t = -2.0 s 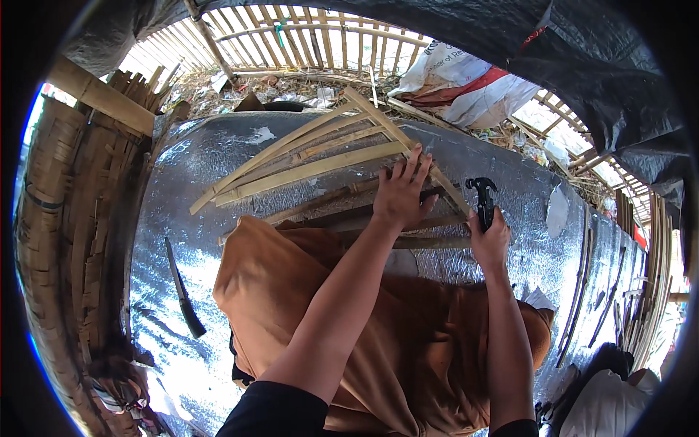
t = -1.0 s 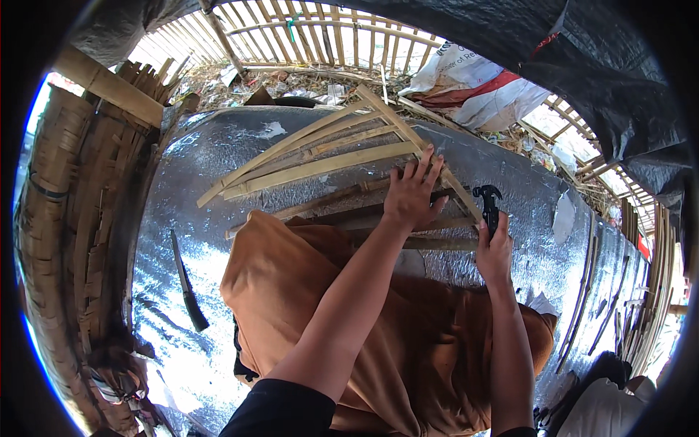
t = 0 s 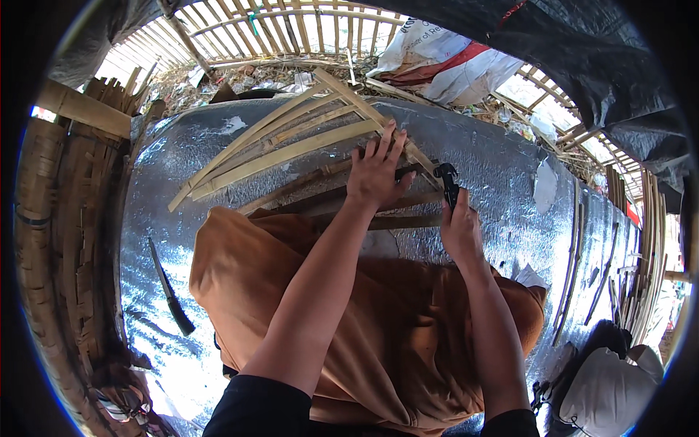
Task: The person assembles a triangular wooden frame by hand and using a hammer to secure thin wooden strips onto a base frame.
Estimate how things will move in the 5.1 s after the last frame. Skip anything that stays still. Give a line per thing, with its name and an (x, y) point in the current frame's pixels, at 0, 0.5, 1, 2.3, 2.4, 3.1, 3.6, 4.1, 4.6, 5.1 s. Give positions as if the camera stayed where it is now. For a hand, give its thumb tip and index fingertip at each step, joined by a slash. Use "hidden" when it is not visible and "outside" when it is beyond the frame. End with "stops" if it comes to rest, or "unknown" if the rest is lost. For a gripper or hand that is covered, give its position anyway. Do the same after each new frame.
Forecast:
black claw hammer: (450, 185) (455, 179) (479, 171) (550, 184) (521, 180) (458, 181) (454, 180) (446, 185) (446, 183) (445, 175)
right hand: (445, 202)/(458, 189) (449, 196)/(464, 183) (471, 186)/(483, 176) (541, 187)/(540, 192) (508, 191)/(512, 191) (448, 204)/(463, 188) (448, 198)/(463, 185) (444, 201)/(459, 185) stops

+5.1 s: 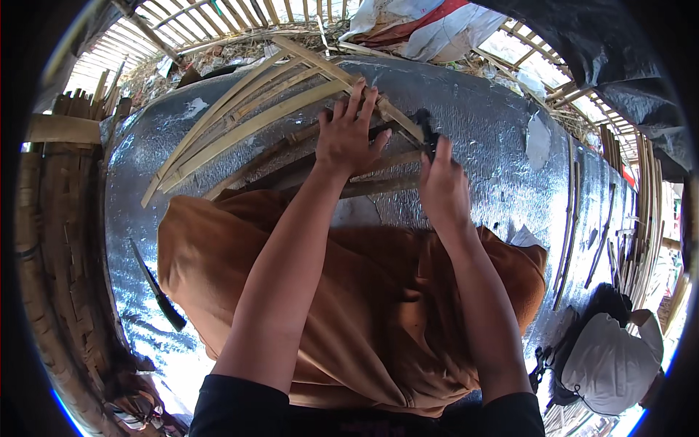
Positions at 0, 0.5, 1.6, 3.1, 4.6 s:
black claw hammer: (428, 133) (491, 130) (478, 164) (452, 144) (447, 155)
left hand: (386, 132)/(373, 89) (386, 133)/(372, 91) (381, 136)/(374, 87) (366, 122)/(348, 78) (367, 122)/(348, 77)
right hand: (425, 159)/(439, 142) (475, 148)/(490, 133) (466, 179)/(484, 168) (443, 162)/(460, 149) (440, 171)/(455, 153)

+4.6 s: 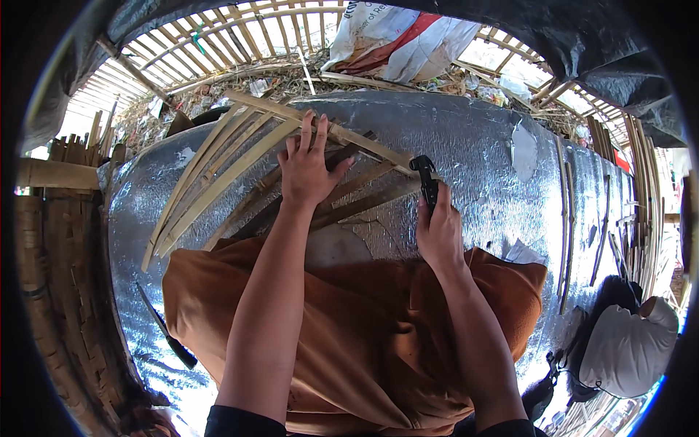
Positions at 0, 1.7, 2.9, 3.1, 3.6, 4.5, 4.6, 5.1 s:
black claw hammer: (427, 180) (477, 197) (479, 204) (479, 205) (477, 202) (425, 180) (448, 170) (453, 178)
right hand: (422, 197)/(435, 177) (471, 191)/(470, 196) (482, 195)/(478, 199) (482, 194)/(478, 199) (477, 192)/(473, 198) (423, 198)/(437, 179) (426, 196)/(442, 177) (429, 196)/(451, 175)

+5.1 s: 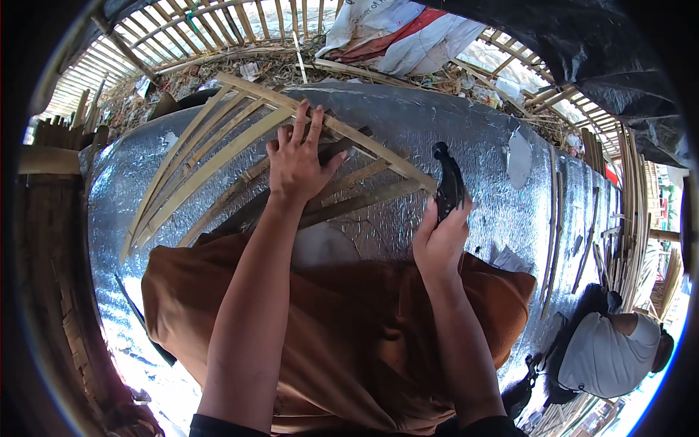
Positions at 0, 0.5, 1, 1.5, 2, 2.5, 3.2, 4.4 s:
black claw hammer: (449, 185) (443, 185) (453, 190) (464, 188) (442, 206) (464, 195) (469, 188) (421, 186)
right hand: (423, 201)/(447, 181) (425, 204)/(443, 190) (430, 206)/(453, 188) (441, 204)/(457, 193) (439, 220)/(452, 214) (443, 217)/(458, 208) (452, 201)/(465, 197) (425, 207)/(444, 195)

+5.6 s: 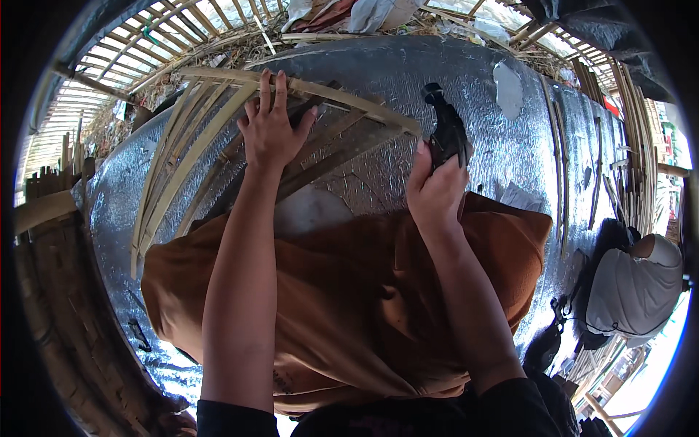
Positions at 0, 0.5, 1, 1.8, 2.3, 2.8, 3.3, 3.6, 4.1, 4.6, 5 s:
black claw hammer: (446, 131) (435, 115) (392, 123) (385, 124) (379, 125) (380, 127) (346, 106) (355, 96) (355, 93) (358, 97) (346, 110)
left hand: (309, 111)/(279, 74) (307, 113)/(277, 74) (305, 114)/(276, 74) (306, 111)/(276, 75) (304, 108)/(285, 73) (307, 111)/(306, 80) stops
right hand: (409, 143)/(431, 130) (414, 127)/(430, 131) (385, 138)/(401, 135) (379, 142)/(396, 131) (374, 142)/(392, 133) (374, 143)/(392, 133) (350, 129)/(364, 108) (351, 121)/(368, 104) (349, 122)/(366, 100) (348, 127)/(367, 107) (350, 136)/(368, 109)

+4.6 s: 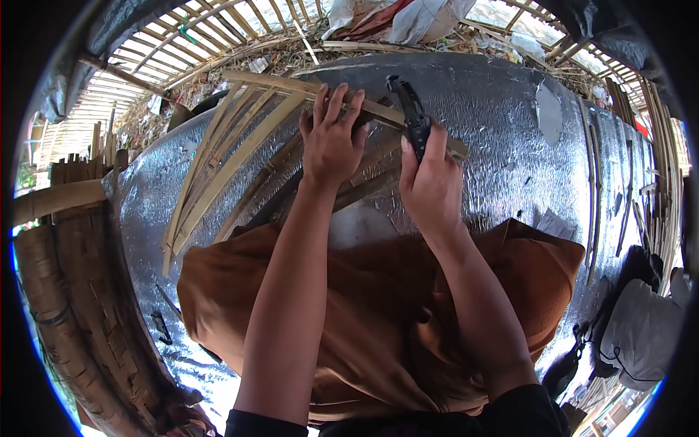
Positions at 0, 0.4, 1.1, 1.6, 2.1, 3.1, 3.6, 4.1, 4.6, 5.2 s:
black claw hammer: (413, 116) (400, 128) (541, 154) (451, 158) (461, 145) (450, 145) (450, 143) (449, 142) (454, 145) (499, 149)
right hand: (401, 146)/(421, 128) (402, 155)/(421, 129) (496, 164)/(507, 157) (452, 178)/(472, 159) (452, 180)/(471, 160) (446, 164)/(457, 154) (445, 161)/(455, 154) (444, 160)/(454, 154) (449, 166)/(461, 156) (477, 169)/(489, 164)

